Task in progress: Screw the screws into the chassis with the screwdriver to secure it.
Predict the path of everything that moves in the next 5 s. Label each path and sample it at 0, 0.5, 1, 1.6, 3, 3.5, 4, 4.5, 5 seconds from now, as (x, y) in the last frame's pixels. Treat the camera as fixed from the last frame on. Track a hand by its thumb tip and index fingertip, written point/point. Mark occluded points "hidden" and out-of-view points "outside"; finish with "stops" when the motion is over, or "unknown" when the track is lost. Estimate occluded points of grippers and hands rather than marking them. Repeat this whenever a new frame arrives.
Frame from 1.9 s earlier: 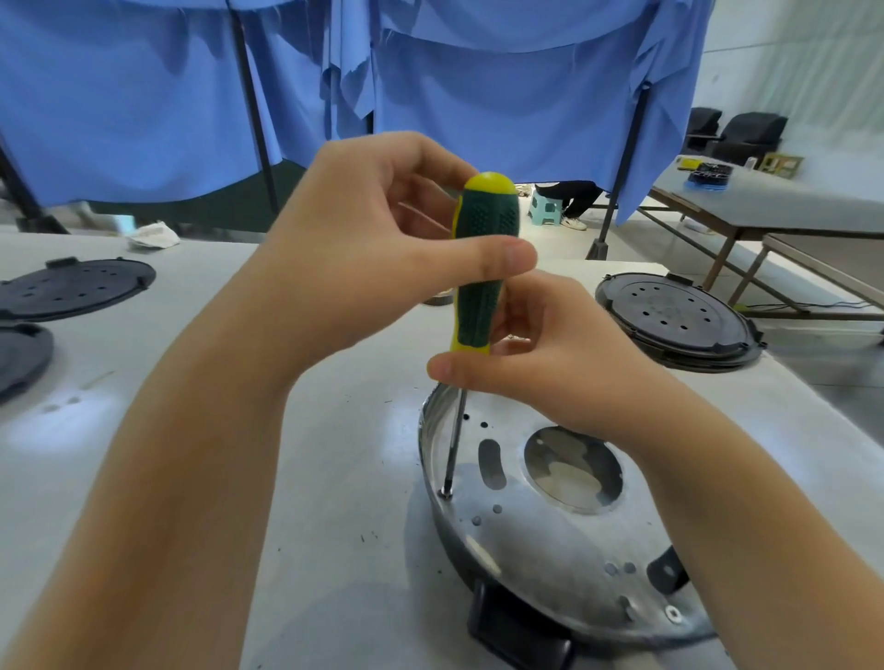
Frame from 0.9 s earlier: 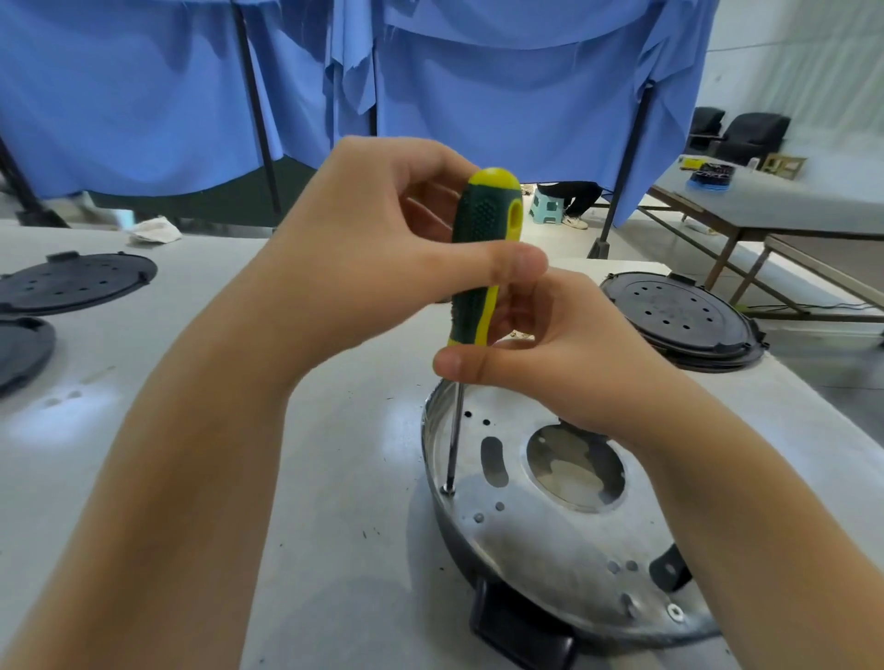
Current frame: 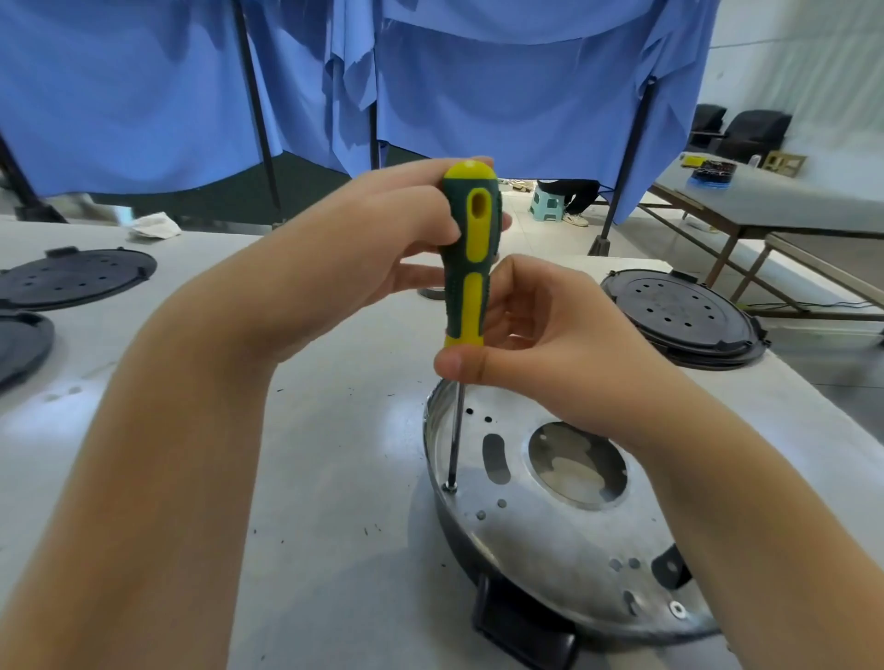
green and yellow screwdriver: (466, 307) (482, 307) (472, 307) (487, 306) (479, 309) (466, 308) (471, 306) (471, 306) (486, 311)
left hand: (456, 237)/(515, 203) (539, 263)/(528, 172) (463, 264)/(539, 179) (511, 250)/(515, 145) (479, 247)/(523, 196) (557, 256)/(526, 233) (511, 249)/(523, 185) (478, 247)/(529, 201) (553, 256)/(548, 192)
right hand: (431, 369)/(465, 326) (418, 357)/(442, 319) (461, 347)/(448, 305) (436, 323)/(449, 273) (468, 342)/(429, 294) (433, 349)/(466, 295) (446, 333)/(442, 292) (471, 331)/(441, 283) (432, 353)/(469, 290)

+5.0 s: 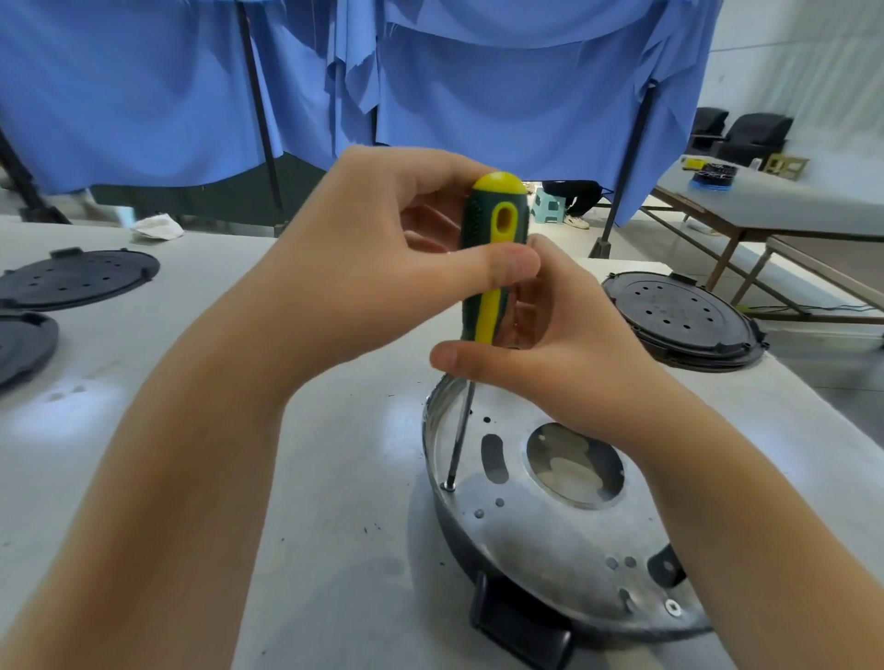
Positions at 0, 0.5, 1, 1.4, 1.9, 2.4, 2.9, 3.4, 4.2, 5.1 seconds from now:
green and yellow screwdriver: (483, 312) (467, 311) (472, 313) (466, 309) (471, 309) (471, 314) (461, 311) (471, 315) stops
left hand: (548, 258)/(543, 195) (499, 248)/(518, 192) (545, 266)/(538, 208) (505, 243)/(510, 191) (511, 239)/(522, 202) (543, 259)/(524, 195) (470, 249)/(483, 147) (546, 274)/(513, 184) (458, 248)/(507, 157) (471, 248)/(503, 183)
right hand: (431, 353)/(467, 291) (469, 327)/(434, 291) (456, 350)/(470, 296) (442, 330)/(436, 299) (474, 328)/(442, 291) (442, 356)/(448, 316) (469, 331)/(435, 292) (448, 350)/(466, 303) (458, 347)/(449, 299) (459, 356)/(472, 307)

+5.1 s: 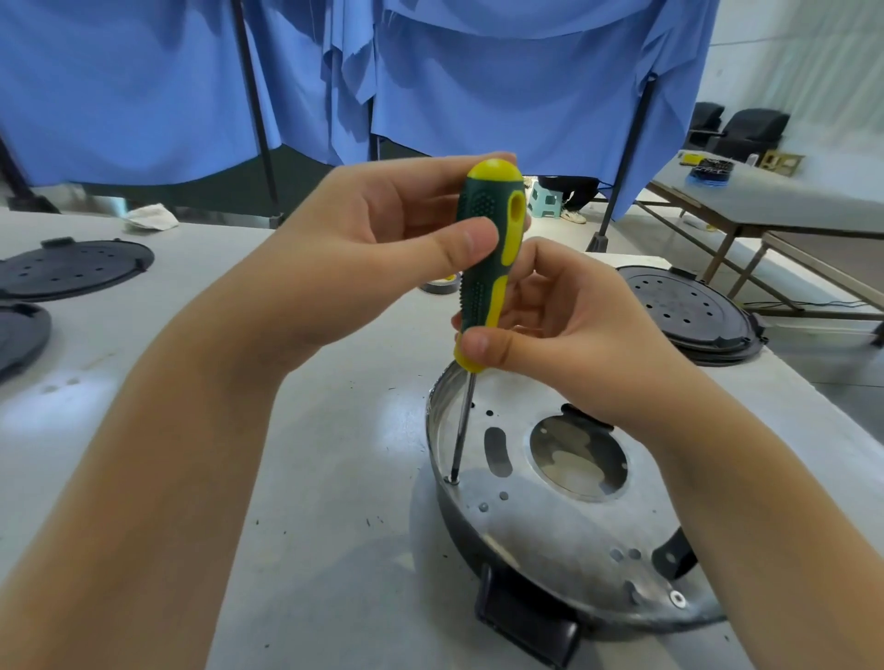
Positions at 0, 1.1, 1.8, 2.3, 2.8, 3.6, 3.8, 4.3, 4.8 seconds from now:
green and yellow screwdriver: (481, 304) (851, 369) (806, 420) (802, 408) stops
round black chassis with metal plate: (586, 493) (554, 481) (523, 477) (525, 476) (529, 476) (521, 443) (531, 457) (508, 474) (468, 453)
left hand: (481, 237)/(514, 171) (441, 359)/(486, 332) (420, 360)/(458, 338) (438, 360)/(451, 352) (454, 367)/(449, 361) (394, 345)/(413, 345) (392, 368)/(401, 367) (456, 346)/(451, 335) (353, 353)/(363, 328)
right hand: (468, 347)/(480, 299) (699, 380)/(709, 370) (699, 424)/(726, 407) (672, 431)/(679, 424) (672, 429)/(674, 431) (619, 337)/(621, 341) (601, 348)/(608, 350) (566, 347)/(566, 345) (583, 350)/(589, 353)

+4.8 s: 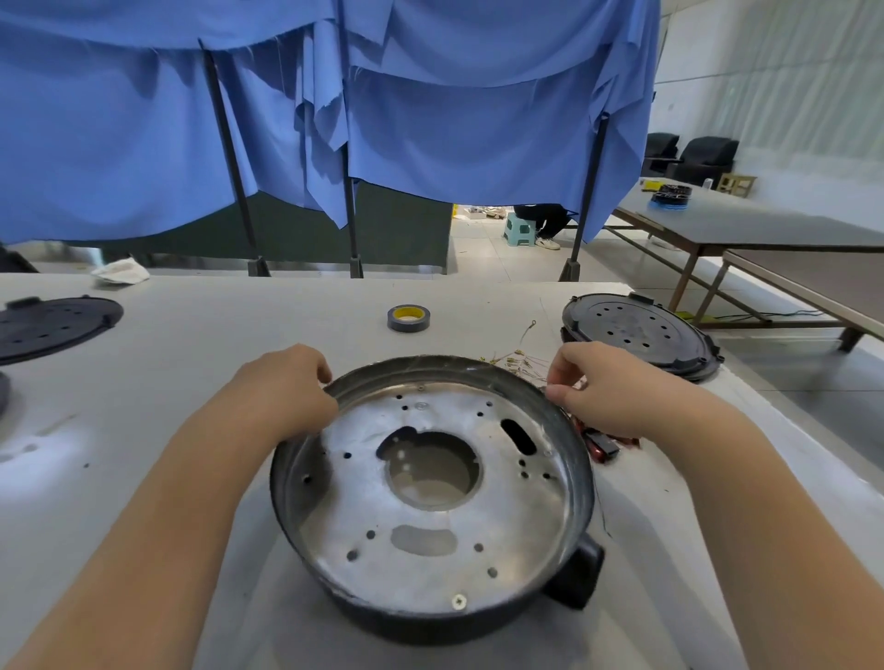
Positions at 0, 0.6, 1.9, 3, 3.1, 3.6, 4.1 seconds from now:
round black chassis with metal plate: (432, 495) (456, 489) (452, 448) (422, 328) (422, 328) (426, 328) (435, 329)
left hand: (317, 400)/(328, 373) (366, 384)/(361, 384) (439, 527)/(448, 525) (387, 267)/(377, 263) (389, 265)/(379, 264) (400, 269)/(390, 268) (412, 274)/(403, 275)
right hand: (540, 383)/(546, 386) (530, 392)/(529, 396) (549, 375)/(549, 378) (465, 340)/(463, 331) (456, 342)/(453, 330) (452, 335)/(455, 332) (458, 339)/(457, 340)

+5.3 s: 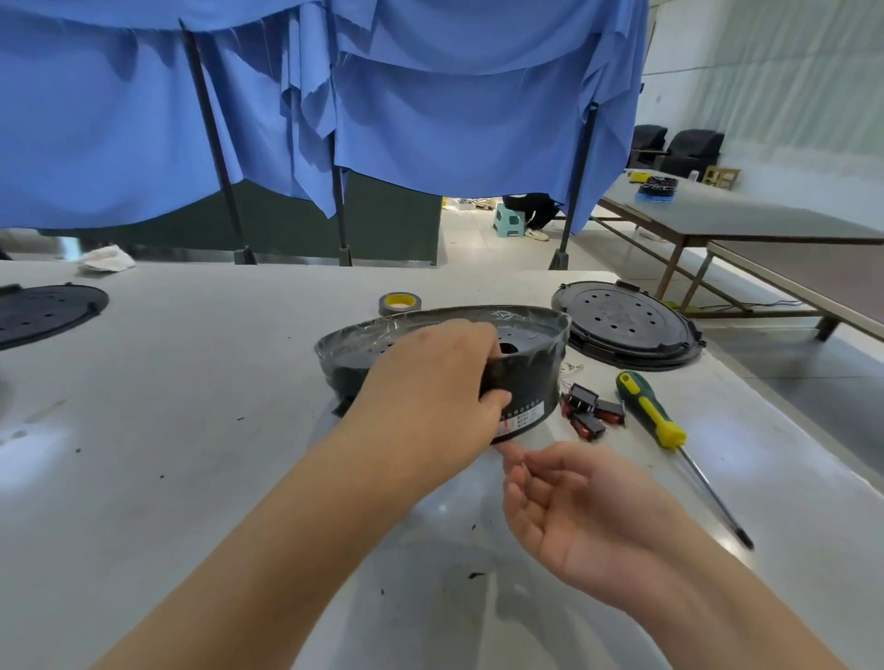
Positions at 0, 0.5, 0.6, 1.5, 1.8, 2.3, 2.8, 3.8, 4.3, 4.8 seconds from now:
round black chassis with metal plate: (445, 373) (445, 421) (445, 422) (446, 431) (444, 445) stops
small silver screw: hidden hidden hidden hidden hidden hidden hidden (472, 471) (484, 516) (480, 523)
left hand: (516, 377)/(499, 365) (486, 488)/(478, 481) (487, 496)/(478, 488) (534, 522)/(474, 506) (551, 535)/(467, 521) (529, 462)/(518, 457) (528, 460)/(514, 461) (464, 530)/(437, 491) (469, 532)/(431, 495) (468, 527)/(431, 497)
right hand: (514, 465)/(487, 452) (527, 525)/(506, 514) (533, 523)/(507, 509) (616, 435)/(623, 443) (640, 411)/(634, 414) (635, 409)/(633, 401) (617, 428)/(623, 419) (474, 483)/(459, 469) (477, 504)/(482, 503) (461, 512)/(470, 502)

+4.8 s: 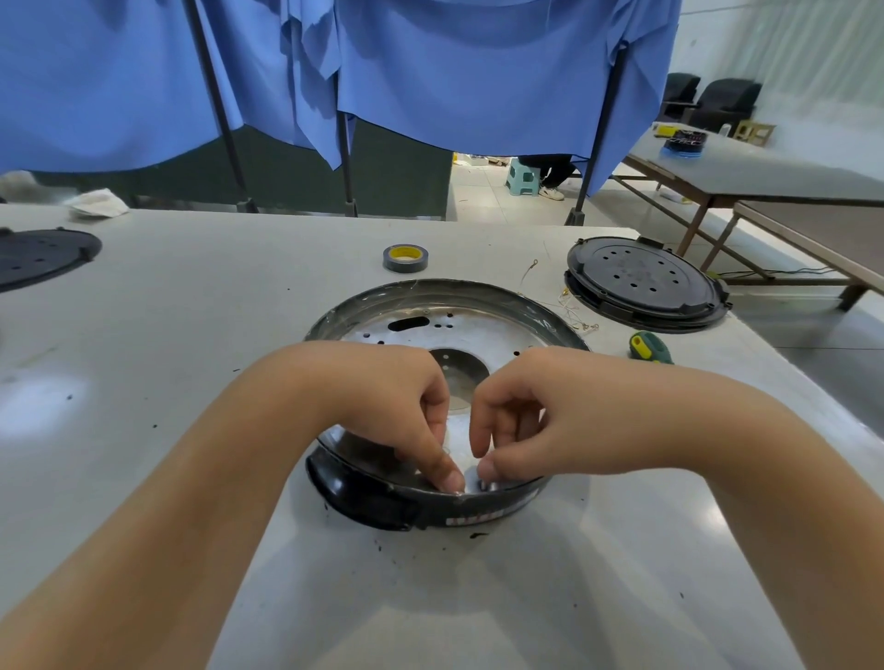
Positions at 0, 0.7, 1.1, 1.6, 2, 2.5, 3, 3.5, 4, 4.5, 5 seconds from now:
green and yellow screwdriver: (655, 355) (655, 355) (655, 355) (655, 355) (718, 400) (711, 325) (634, 260) (569, 280) (556, 277) (541, 291) (532, 294)
left hand: (471, 487)/(433, 455) (473, 487)/(442, 456) (512, 478)/(513, 463) (495, 477)/(522, 485) (504, 475)/(499, 477) (509, 476)/(470, 468) (515, 473)/(467, 468) (507, 475)/(491, 471) (498, 477)/(474, 470) (485, 472)/(467, 465) (490, 463)/(474, 450)
right hand: (464, 471)/(475, 461) (467, 473)/(477, 466) (567, 349)/(592, 357) (617, 383)/(654, 330) (645, 383)/(665, 358) (605, 283)/(625, 261) (583, 213)/(595, 187) (528, 245)/(551, 185) (539, 234)/(548, 180) (519, 255)/(528, 198) (521, 271)/(502, 207)

